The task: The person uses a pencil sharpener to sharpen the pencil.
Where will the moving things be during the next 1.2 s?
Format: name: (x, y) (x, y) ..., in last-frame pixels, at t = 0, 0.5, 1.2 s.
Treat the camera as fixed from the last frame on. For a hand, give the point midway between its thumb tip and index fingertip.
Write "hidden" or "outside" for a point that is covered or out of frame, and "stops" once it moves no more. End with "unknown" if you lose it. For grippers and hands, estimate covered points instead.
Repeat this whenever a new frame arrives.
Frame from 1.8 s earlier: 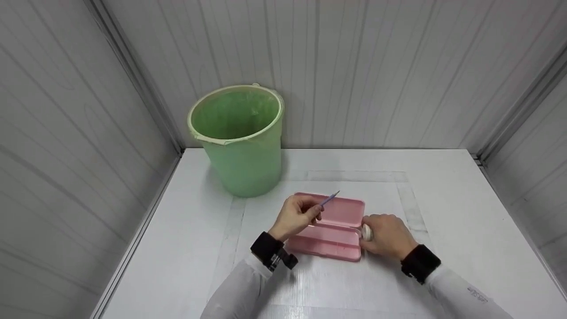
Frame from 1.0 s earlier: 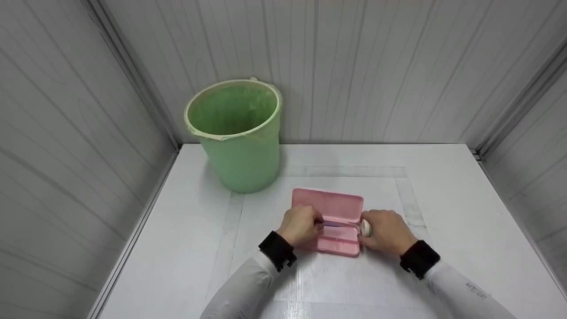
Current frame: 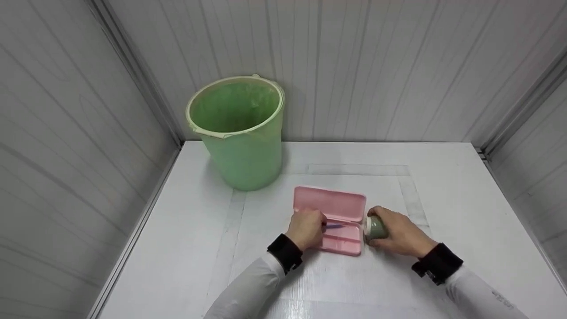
green and white pencil sharpener: (377, 228) (377, 227) (377, 191)
left hand: (320, 227) (318, 229) (340, 210)
right hand: (365, 228) (369, 228) (370, 192)

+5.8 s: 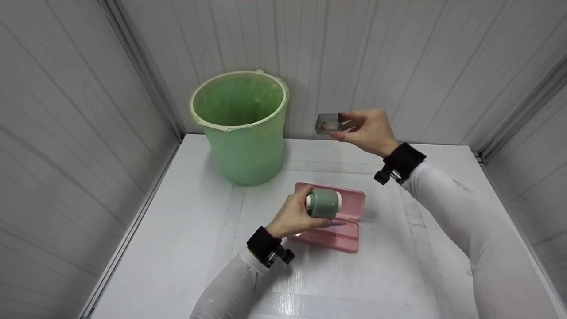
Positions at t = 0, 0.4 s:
clear gray shavings drawer: (329, 124) (309, 104)
right hand: (331, 125) (311, 106)

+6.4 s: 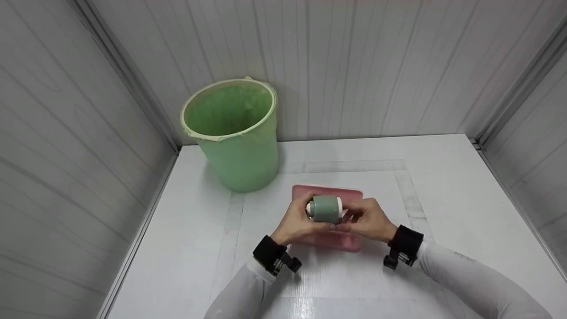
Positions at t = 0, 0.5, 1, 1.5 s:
green and white pencil sharpener: (325, 208) (330, 210) (340, 209) (360, 209)
left hand: (329, 211) (334, 211) (340, 209) (355, 208)
right hand: (332, 218) (335, 222) (340, 212) (357, 212)

